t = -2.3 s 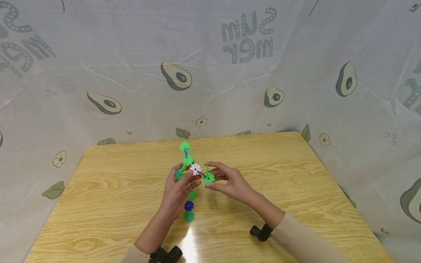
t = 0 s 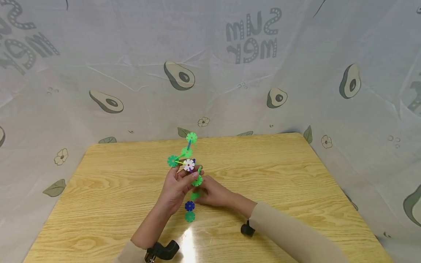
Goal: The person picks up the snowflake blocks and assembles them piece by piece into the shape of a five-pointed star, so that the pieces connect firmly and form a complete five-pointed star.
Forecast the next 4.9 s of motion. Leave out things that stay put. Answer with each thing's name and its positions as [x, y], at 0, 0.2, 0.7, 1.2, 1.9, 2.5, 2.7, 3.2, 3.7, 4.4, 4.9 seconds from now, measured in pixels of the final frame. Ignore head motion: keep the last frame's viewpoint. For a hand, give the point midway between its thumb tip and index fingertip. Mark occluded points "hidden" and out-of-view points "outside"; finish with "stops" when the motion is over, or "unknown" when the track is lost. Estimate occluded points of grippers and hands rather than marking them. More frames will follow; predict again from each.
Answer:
multicolored snowflake block chain: [187, 162] [189, 163] [191, 164] [194, 166] [194, 166] [195, 167] [193, 166] [194, 168] [194, 168] [193, 164] [192, 162]
light green snowflake disc: [195, 195] [202, 189] [217, 166] [211, 167] [209, 170] [209, 172] [208, 171] [209, 172] [209, 173] [207, 169] [206, 167]
left hand: [198, 167] [198, 168] [202, 170] [203, 172] [203, 173] [203, 175] [203, 173] [204, 175] [204, 175] [201, 170] [200, 168]
right hand: [196, 195] [204, 190] [219, 167] [214, 169] [211, 172] [211, 174] [211, 173] [211, 175] [211, 176] [208, 171] [208, 167]

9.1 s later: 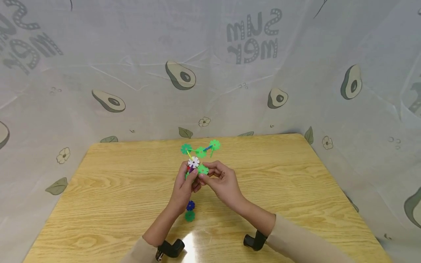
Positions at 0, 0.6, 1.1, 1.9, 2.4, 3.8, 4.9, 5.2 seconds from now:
multicolored snowflake block chain: [195, 160] [188, 159] [174, 156] [170, 159] [174, 158] [193, 159] stops
light green snowflake disc: [203, 170] [198, 168] [184, 164] [181, 166] [185, 166] [203, 168] stops
brown, yellow and red snowflake cluster: hidden hidden [192, 177] [193, 172] [194, 169] [217, 171] [215, 168] [214, 168]
left hand: [202, 167] [197, 165] [183, 162] [179, 165] [183, 164] [202, 165] stops
right hand: [205, 171] [201, 168] [200, 182] [195, 173] [196, 171] [218, 172] [218, 166] [218, 167]

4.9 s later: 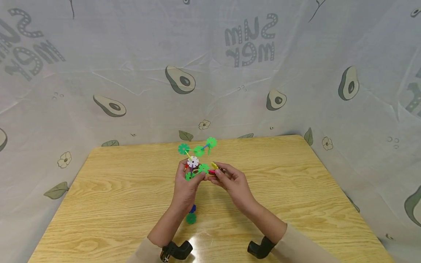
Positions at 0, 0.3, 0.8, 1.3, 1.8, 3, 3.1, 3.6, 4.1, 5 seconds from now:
multicolored snowflake block chain: [195, 159] [194, 159] [196, 162] [193, 160] [191, 161] [193, 160] [193, 159] [193, 157] [179, 155] [169, 155]
light green snowflake disc: [203, 169] [203, 169] [203, 170] [203, 169] [201, 170] [198, 170] [197, 170] [196, 168] [182, 165] [171, 165]
brown, yellow and red snowflake cluster: [215, 169] [215, 170] [214, 171] [213, 170] [211, 170] [210, 177] [209, 177] [208, 176] [195, 173] [184, 173]
left hand: [205, 166] [204, 167] [205, 168] [205, 165] [202, 166] [200, 168] [202, 167] [207, 167] [194, 163] [182, 165]
right hand: [219, 167] [218, 168] [216, 169] [217, 169] [214, 169] [212, 177] [211, 176] [209, 177] [210, 173] [192, 206]

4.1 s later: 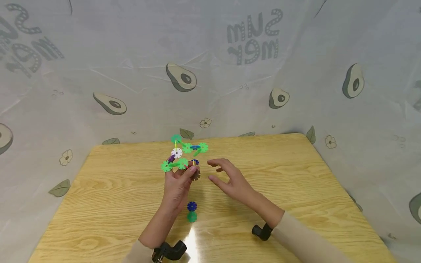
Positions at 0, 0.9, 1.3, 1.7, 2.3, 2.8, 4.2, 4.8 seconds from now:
multicolored snowflake block chain: [179, 153] [169, 153] [175, 153] [182, 154] [193, 156] [195, 157] [194, 157] [189, 156]
light green snowflake disc: [182, 164] [171, 164] [177, 163] [184, 165] [194, 169] [197, 169] [195, 170] [190, 169]
dark blue snowflake disc: [192, 206] [192, 206] [194, 207] [208, 175] [212, 166] [212, 167] [209, 172] [204, 167]
brown, yellow and red snowflake cluster: [195, 172] [184, 172] [189, 172] [195, 173] [205, 179] [207, 180] [205, 182] [201, 178]
left hand: [194, 162] [182, 164] [189, 163] [195, 164] [206, 168] [208, 168] [208, 170] [202, 164]
right hand: [210, 172] [192, 205] [196, 204] [211, 174] [217, 164] [217, 165] [213, 170] [207, 164]

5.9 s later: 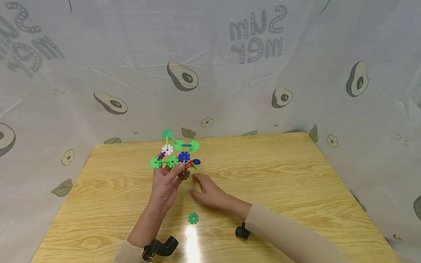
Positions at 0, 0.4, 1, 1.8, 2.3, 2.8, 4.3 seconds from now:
multicolored snowflake block chain: [170, 150] [170, 150] [174, 154] [177, 155] [185, 156] [187, 157] [194, 159]
light green snowflake disc: [172, 161] [174, 162] [177, 166] [179, 168] [184, 166] [187, 167] [193, 171]
dark blue snowflake disc: [184, 157] [185, 157] [189, 162] [192, 163] [198, 165] [200, 166] [208, 172]
brown, yellow and red snowflake cluster: [184, 171] [185, 172] [189, 176] [190, 177] [195, 178] [197, 180] [203, 185]
blue, green and red snowflake cluster: [194, 164] [195, 162] [198, 161] [202, 162] [212, 171] [218, 173] [223, 165]
left hand: [185, 161] [185, 160] [189, 165] [190, 162] [195, 161] [197, 162] [200, 164]
right hand: [195, 183] [197, 170] [199, 163] [198, 164] [215, 171] [223, 169] [222, 165]

